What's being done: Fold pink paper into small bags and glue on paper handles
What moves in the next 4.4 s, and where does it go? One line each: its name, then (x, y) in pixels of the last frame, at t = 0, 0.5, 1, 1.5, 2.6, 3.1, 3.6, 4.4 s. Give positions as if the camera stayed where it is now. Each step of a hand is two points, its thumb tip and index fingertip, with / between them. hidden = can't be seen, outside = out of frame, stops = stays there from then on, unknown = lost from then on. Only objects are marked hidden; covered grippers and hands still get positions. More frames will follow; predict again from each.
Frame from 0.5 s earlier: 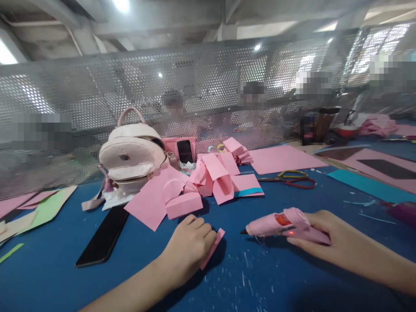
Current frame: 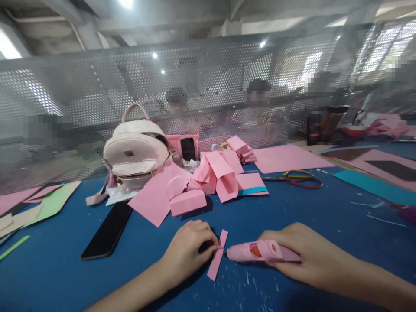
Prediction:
pink hot glue gun: (265, 251) (250, 242) (244, 238) (245, 237) (247, 241) (244, 238) (247, 239) (251, 239)
left hand: (216, 246)/(219, 249) (211, 250)/(211, 255) (212, 263)/(216, 262) (212, 265)/(218, 262) (211, 264)/(218, 261) (213, 265)/(218, 262) stops
right hand: (263, 253)/(279, 262) (254, 250)/(265, 255) (254, 249)/(255, 251) (254, 247)/(257, 249) (255, 248)/(259, 252) (254, 247)/(258, 249) (256, 247)/(259, 251) (256, 247)/(261, 251)

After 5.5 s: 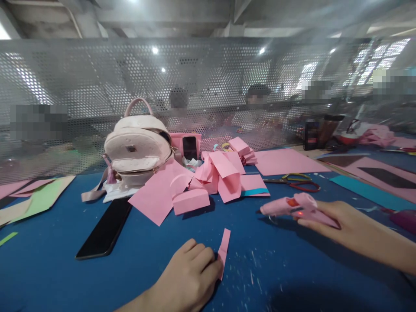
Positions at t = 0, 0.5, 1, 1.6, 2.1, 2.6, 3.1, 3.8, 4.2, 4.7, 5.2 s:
pink hot glue gun: (300, 208) (333, 200) (322, 199) stops
left hand: (218, 267)/(223, 264) (228, 277)/(225, 267) (227, 277)/(226, 276) (210, 256)/(214, 257) (213, 248)/(220, 253) (215, 250)/(221, 255) (217, 251)/(220, 255) (218, 254)/(231, 254) (220, 255)/(232, 255) (219, 254)/(231, 254) (219, 252)/(230, 251)
right hand: (299, 214)/(298, 221) (328, 201)/(322, 213) (316, 242)/(294, 220) (220, 221)/(223, 230) (223, 237)/(224, 238) (223, 236)/(227, 251) (224, 237)/(228, 248) (223, 238)/(230, 241) stops

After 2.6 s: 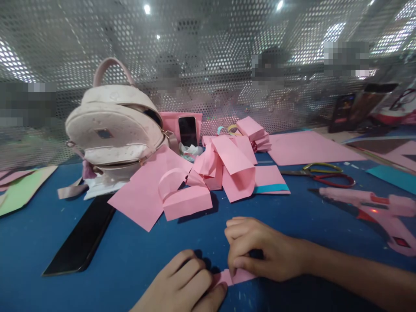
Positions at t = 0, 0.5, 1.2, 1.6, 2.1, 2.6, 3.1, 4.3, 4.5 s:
left hand: (220, 284)/(227, 285) (222, 284)/(226, 285) (223, 291)/(241, 288) (227, 292)/(243, 288) (225, 289)/(241, 285) (225, 285)/(240, 282) (226, 285)/(240, 283) (222, 284)/(234, 274) (224, 286)/(234, 273)
right hand: (231, 264)/(235, 278) (232, 263)/(237, 275) (230, 256)/(239, 261) (229, 256)/(239, 262) (229, 256)/(239, 262) (228, 257)/(239, 263) (234, 262)/(239, 277) (233, 243)/(235, 260) (233, 243)/(235, 259)

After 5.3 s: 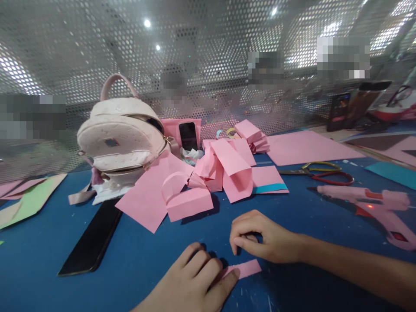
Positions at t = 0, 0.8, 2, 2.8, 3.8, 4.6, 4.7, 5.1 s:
left hand: (225, 280)/(239, 270) (228, 295)/(235, 272) (229, 288)/(235, 275) (226, 279)/(236, 270) (227, 278)/(234, 273) (228, 281)/(237, 271) stops

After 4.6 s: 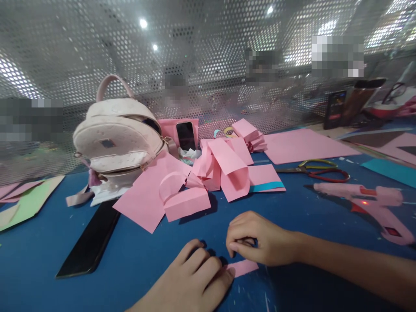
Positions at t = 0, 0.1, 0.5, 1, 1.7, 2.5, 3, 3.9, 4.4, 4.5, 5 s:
pink paper strip: (234, 270) (234, 270) (234, 270) (232, 269) (235, 271) (236, 275) (237, 278) stops
left hand: (225, 279)/(234, 269) (223, 280)/(232, 270) (223, 279)/(233, 271) (224, 283)/(241, 268) (222, 281)/(234, 262) (223, 280)/(233, 267) (222, 276)/(234, 269) (229, 276)/(236, 278) (225, 277)/(236, 269) (226, 278)/(235, 270) (228, 278)/(233, 275)

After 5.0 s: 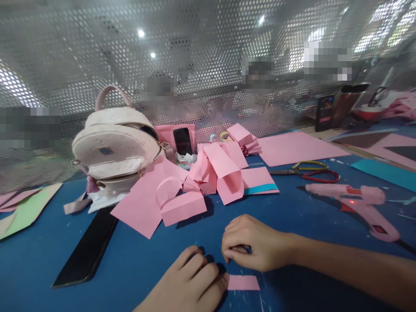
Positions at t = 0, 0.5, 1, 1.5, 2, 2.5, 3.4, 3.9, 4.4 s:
pink paper strip: (232, 282) (231, 283) (225, 275) (224, 274) (219, 273) (218, 276) (212, 276) (217, 275) (215, 282)
left hand: (222, 280)/(228, 276) (218, 285)/(218, 268) (221, 292)/(217, 270) (221, 293)/(217, 267) (214, 277)/(209, 274) (199, 270)/(212, 272) (203, 268)/(206, 278) (208, 267)/(212, 274) (204, 268)/(213, 278)
right hand: (229, 253)/(230, 265) (229, 254)/(230, 266) (231, 253)/(230, 266) (231, 255)/(232, 266) (232, 254)/(231, 266) (230, 283)/(228, 269) (229, 268)/(228, 268) (228, 269)/(227, 273) (229, 275)/(228, 273)

